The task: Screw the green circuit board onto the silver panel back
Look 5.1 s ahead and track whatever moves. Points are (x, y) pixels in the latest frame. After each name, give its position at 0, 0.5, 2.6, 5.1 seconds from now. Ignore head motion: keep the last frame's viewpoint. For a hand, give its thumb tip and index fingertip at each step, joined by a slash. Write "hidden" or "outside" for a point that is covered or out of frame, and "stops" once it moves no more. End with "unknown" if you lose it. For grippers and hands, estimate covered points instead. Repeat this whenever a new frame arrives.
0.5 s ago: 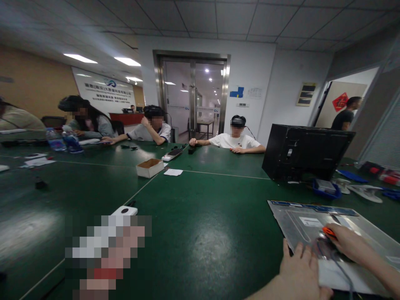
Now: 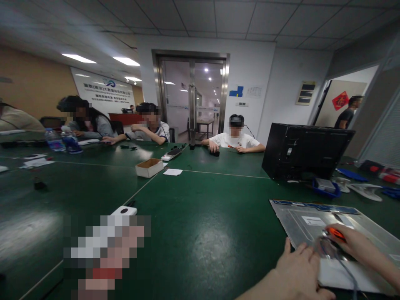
silver display panel: (336, 242) (338, 244) (368, 229) (221, 263)
green circuit board: (334, 250) (350, 246) hidden (224, 271)
orange-handled screwdriver: (336, 233) (366, 252) hidden (266, 240)
left hand: (338, 299)/(319, 258) outside/(315, 258) unknown
right hand: (329, 235)/(325, 233) (352, 251)/(349, 252) unknown

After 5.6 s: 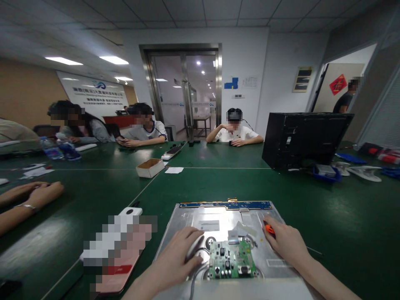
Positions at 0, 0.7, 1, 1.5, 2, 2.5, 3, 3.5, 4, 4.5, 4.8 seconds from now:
green circuit board: (233, 259) (233, 259) (233, 259) (233, 259) (233, 259) (233, 259) (230, 254) (226, 237) (227, 235) (229, 259) (231, 260)
orange-handled screwdriver: (269, 229) (262, 240) (261, 241) (249, 230) (212, 224) (247, 236) (235, 279) (249, 234) (248, 230) (248, 273) (245, 267)
left hand: (199, 259)/(206, 237) (199, 253)/(203, 255) (198, 248)/(201, 255) (196, 245)/(198, 254) (194, 242)/(196, 249) (205, 228)/(211, 231) (211, 221)/(210, 224) (208, 218)/(208, 222) (208, 219)/(208, 221) (210, 221)/(208, 226) (210, 222)/(209, 225)
right hand: (266, 227)/(261, 222) (257, 245)/(255, 246) (260, 244)/(255, 248) (250, 232)/(246, 236) (207, 231)/(206, 221) (238, 248)/(234, 240) (225, 271)/(227, 266) (237, 233)/(239, 233) (236, 229)/(232, 226) (243, 287)/(241, 271) (245, 281)/(244, 271)

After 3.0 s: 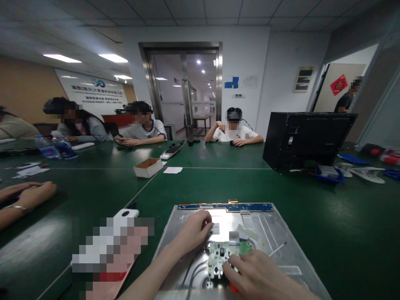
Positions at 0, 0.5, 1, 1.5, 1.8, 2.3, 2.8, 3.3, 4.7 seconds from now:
green circuit board: (230, 260) (227, 241) (227, 239) (229, 265) (231, 266) stops
orange-handled screwdriver: (236, 287) (251, 239) (250, 234) (249, 280) (246, 274) (293, 236) (272, 229) (268, 232) (249, 215)
left hand: (210, 223)/(210, 227) (208, 221)/(207, 225) (207, 221)/(208, 224) (209, 224)/(207, 229) (210, 225)/(209, 229) (210, 226)/(209, 228) (207, 229)/(208, 231) (204, 228)/(207, 229) (212, 250)/(214, 251)
right hand: (226, 278)/(227, 273) (238, 238)/(240, 237) (237, 233)/(233, 230) (244, 296)/(242, 278) (246, 289)/(245, 279) (272, 224)/(273, 235) (272, 200)/(260, 218) (266, 202)/(256, 222) (252, 194)/(248, 210)

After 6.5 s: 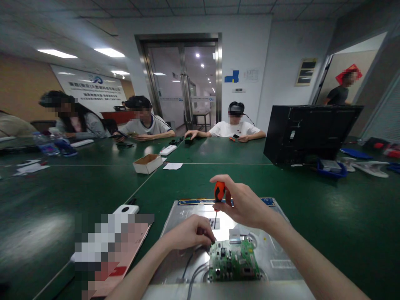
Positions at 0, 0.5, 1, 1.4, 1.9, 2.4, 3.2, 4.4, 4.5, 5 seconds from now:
orange-handled screwdriver: (219, 196) (215, 201) (214, 205) (214, 206) (214, 208) (214, 209) (214, 211) (215, 212) stops
right hand: (216, 206)/(210, 186) (214, 212)/(205, 191) (214, 216)/(207, 202) (214, 216)/(207, 203) (213, 219)/(210, 207) (213, 220)/(209, 209) (212, 222)/(210, 213) (216, 221)/(205, 209) (214, 220)/(208, 213) (220, 221)/(212, 214)

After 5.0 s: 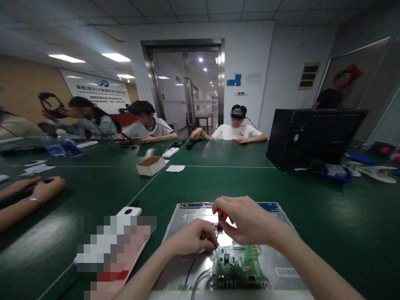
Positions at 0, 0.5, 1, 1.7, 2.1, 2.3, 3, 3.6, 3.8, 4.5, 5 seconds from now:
right hand: (224, 225)/(215, 218) (223, 229)/(212, 218) (217, 225)/(217, 220) (220, 224)/(217, 219) (223, 228)/(215, 220) (219, 226)/(216, 217) (220, 223)/(216, 216) (221, 227)/(215, 220) (216, 226)/(216, 219) (218, 227)/(216, 220) (219, 224)/(217, 217)

